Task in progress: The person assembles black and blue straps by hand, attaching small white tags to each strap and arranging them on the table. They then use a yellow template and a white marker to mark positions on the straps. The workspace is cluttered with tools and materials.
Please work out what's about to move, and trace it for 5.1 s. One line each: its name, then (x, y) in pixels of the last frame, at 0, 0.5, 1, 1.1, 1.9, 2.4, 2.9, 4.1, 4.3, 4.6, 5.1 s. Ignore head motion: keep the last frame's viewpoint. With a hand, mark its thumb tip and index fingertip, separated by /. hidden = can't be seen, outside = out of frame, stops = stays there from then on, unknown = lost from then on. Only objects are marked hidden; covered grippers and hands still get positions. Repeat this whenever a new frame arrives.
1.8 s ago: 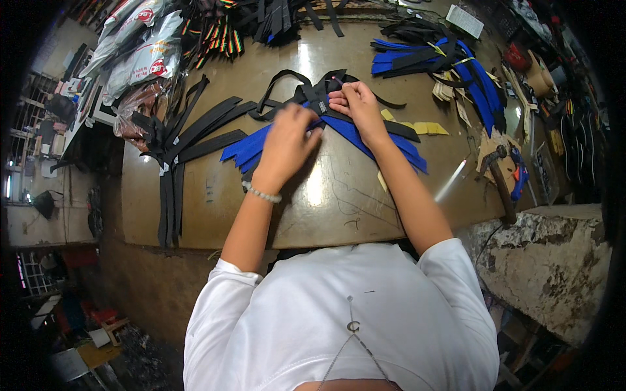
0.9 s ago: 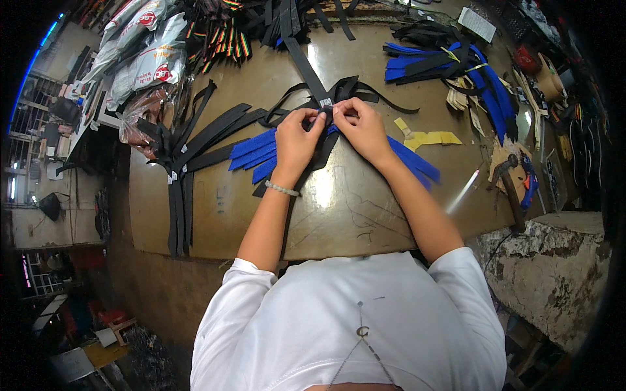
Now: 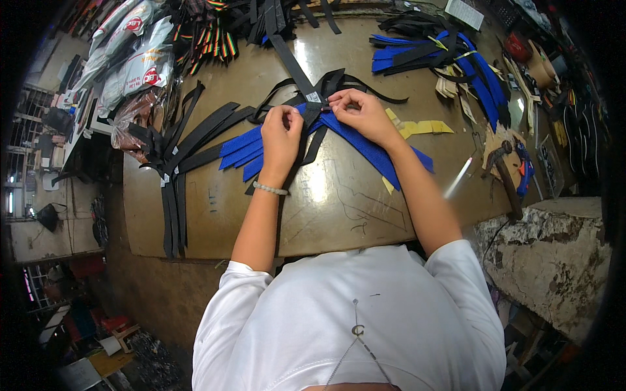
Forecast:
thin smouldering stick: (329, 104) (335, 86) (359, 75) (357, 76) (332, 98) (327, 114) (318, 119) (318, 107) (315, 118) (311, 126) (327, 120)
black Y-shaped strap with tag: (313, 102) (314, 101) (172, 62) (119, 116) (167, 174) stops
blue and black Y-shaped strap with tag: (323, 117) (323, 117) (323, 117) (323, 117) (324, 124) (317, 125) (313, 125) (316, 128) stops
left hand: (296, 111)/(291, 113) (313, 138)/(319, 124) (181, 81)/(169, 67) (135, 130)/(122, 125) (322, 123)/(305, 119) (310, 121)/(303, 126) (305, 124)/(302, 125) (309, 133)/(305, 130) (306, 134)/(303, 133) stops
right hand: (335, 111)/(339, 112) (345, 88)/(341, 92) (365, 78)/(359, 84) (363, 79)/(357, 85) (338, 100)/(340, 106) (328, 112)/(333, 115) (322, 119)/(328, 117) (322, 109)/(322, 112) (319, 121)/(323, 123) (317, 132)/(325, 132) (338, 120)/(341, 122)

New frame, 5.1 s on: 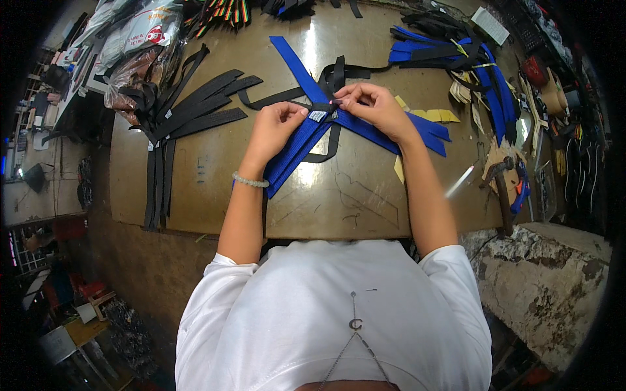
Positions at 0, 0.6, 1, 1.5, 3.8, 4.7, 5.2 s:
thin smouldering stick: (335, 102) (337, 94) (343, 80) (318, 105) (386, 62) (341, 92) (339, 99)
blue and black Y-shaped strap with tag: (320, 110) (319, 110) (319, 110) (316, 112) (152, 133) stops
blue and black Y-shaped strap with tag: hidden hidden (332, 115) (332, 115) (332, 115) (336, 101) (334, 105)
left hand: (306, 112)/(303, 115) (281, 102)/(278, 106) (343, 162)/(344, 150) (305, 109)/(298, 113) (230, 121)/(222, 116) (339, 104)/(329, 96) (326, 97)/(320, 99)
right hand: (345, 104)/(349, 106) (346, 94)/(345, 101) (351, 81)/(347, 89) (325, 105)/(331, 109) (399, 68)/(396, 72) (346, 93)/(347, 98) (343, 105)/(348, 106)

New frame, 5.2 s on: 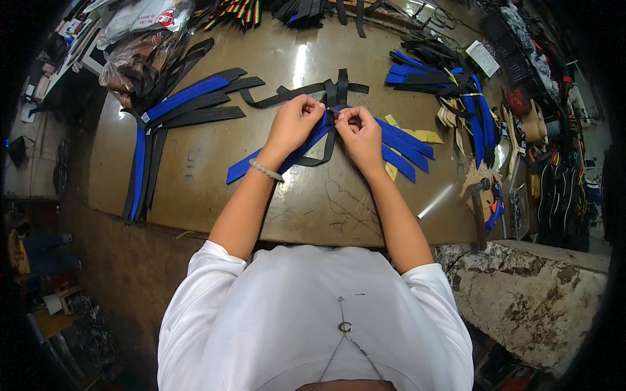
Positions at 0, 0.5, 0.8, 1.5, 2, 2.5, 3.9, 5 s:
thin smouldering stick: (335, 111) (335, 111) (357, 90) (340, 100) (328, 110) (324, 113) (397, 87) (484, 188)
blue and black Y-shaped strap with tag: (330, 116) (331, 116) (333, 116) (327, 109) (323, 109) (321, 110) (324, 95) (142, 123)
left hand: (323, 107)/(316, 110) (312, 97)/(309, 102) (339, 177)/(333, 176) (317, 115)/(314, 108) (314, 118)/(309, 116) (309, 121)/(305, 119) (307, 95)/(319, 79) (329, 112)/(323, 95)
right hand: (337, 117)/(342, 119) (337, 113)/(341, 114) (363, 98)/(357, 102) (356, 106)/(352, 107) (329, 115)/(334, 117) (324, 122)/(331, 123) (400, 97)/(394, 95) (486, 186)/(487, 185)

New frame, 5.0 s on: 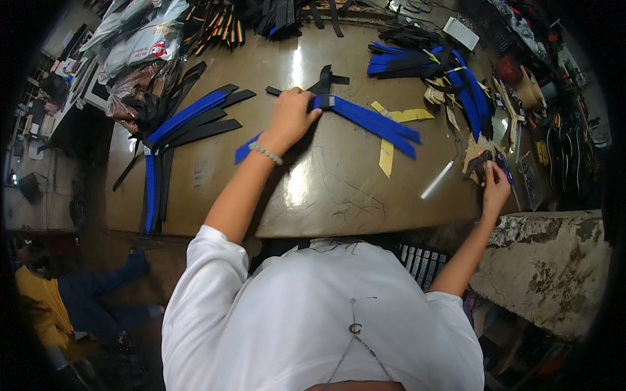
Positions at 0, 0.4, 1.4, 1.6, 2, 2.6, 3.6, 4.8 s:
thin smouldering stick: (488, 161) (325, 100) (308, 127) (311, 121) (319, 109) (304, 119) (304, 122) (416, 82)
blue and black Y-shaped strap with tag: (326, 102) (313, 132) (306, 133) (309, 133) (313, 132) (301, 122) stops
left hand: (319, 111)/(311, 96) (306, 143)/(298, 125) (296, 128)/(293, 133) (284, 126)/(282, 128) (303, 148)/(298, 134) (295, 132)/(293, 130) (289, 129)/(285, 135) (286, 139)/(294, 127)
right hand: (489, 159)/(490, 158) (343, 102)/(339, 106) (313, 131)/(322, 131) (317, 124)/(324, 128) (327, 109)/(323, 115) (313, 117)/(313, 119) (302, 133)/(310, 126) (418, 90)/(409, 91)

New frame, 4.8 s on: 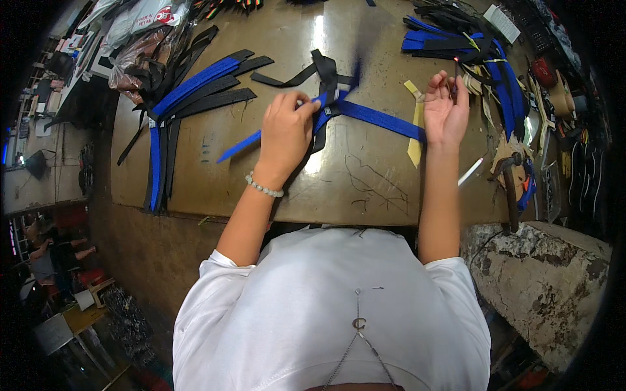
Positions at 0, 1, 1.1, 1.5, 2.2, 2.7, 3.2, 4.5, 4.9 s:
thin smouldering stick: (456, 67) (379, 66) (407, 62) (393, 68) (369, 79) (337, 99) (332, 103) (323, 105) (325, 108)
blue and black Y-shaped strap with tag: (328, 98) (320, 102) (322, 96) (125, 90) (150, 117) stops
left hand: (307, 113)/(316, 101) (311, 110)/(309, 102) (309, 98)/(304, 91) (128, 93)/(133, 89) (336, 108)/(322, 97) (323, 99)/(313, 104) (318, 96)/(310, 102) (309, 114)/(305, 115) (308, 116)/(304, 117)
right hand: (457, 77)/(448, 76) (392, 77)/(384, 80) (416, 73)/(407, 76) (406, 75)/(400, 80) (373, 87)/(371, 91) (345, 101)/(351, 106) (341, 105)/(349, 109) (329, 107)/(336, 110) (325, 114)/(334, 113)

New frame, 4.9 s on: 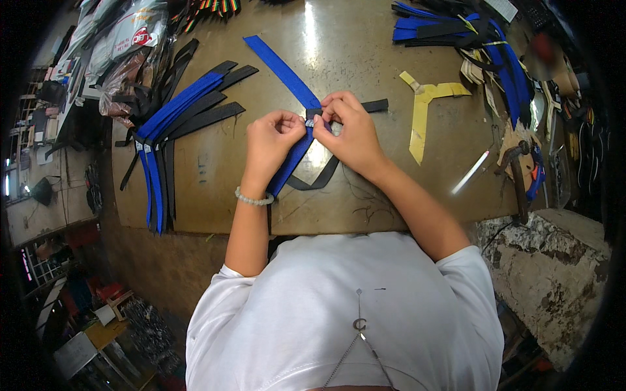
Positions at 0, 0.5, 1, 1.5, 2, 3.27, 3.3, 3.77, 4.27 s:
thin smouldering stick: (317, 113) (323, 92) (329, 103) (325, 105) (336, 82) (318, 113) (318, 113) (354, 79) (376, 70)
blue and black Y-shaped strap with tag: (312, 119) (314, 119) (318, 116) (316, 116) (315, 117) (313, 125) (314, 124) (55, 116) (154, 130)
pile of Y-shaped straps: (149, 144) (149, 144) (149, 144) (149, 144) (149, 144) (149, 144) (149, 144) (149, 144) (158, 135)
left hand: (301, 123)/(297, 124) (286, 113)/(281, 116) (314, 104)/(306, 101) (309, 98)/(303, 101) (289, 110)/(298, 90) (315, 125)/(310, 136) (315, 125)/(311, 134) (85, 129)/(75, 116) (179, 140)/(153, 135)
right hand: (318, 120)/(327, 118) (329, 96)/(331, 100) (336, 104)/(343, 109) (330, 107)/(339, 112) (344, 87)/(344, 93) (324, 111)/(330, 113) (325, 108)/(330, 110) (367, 81)/(362, 89) (403, 77)/(395, 80)

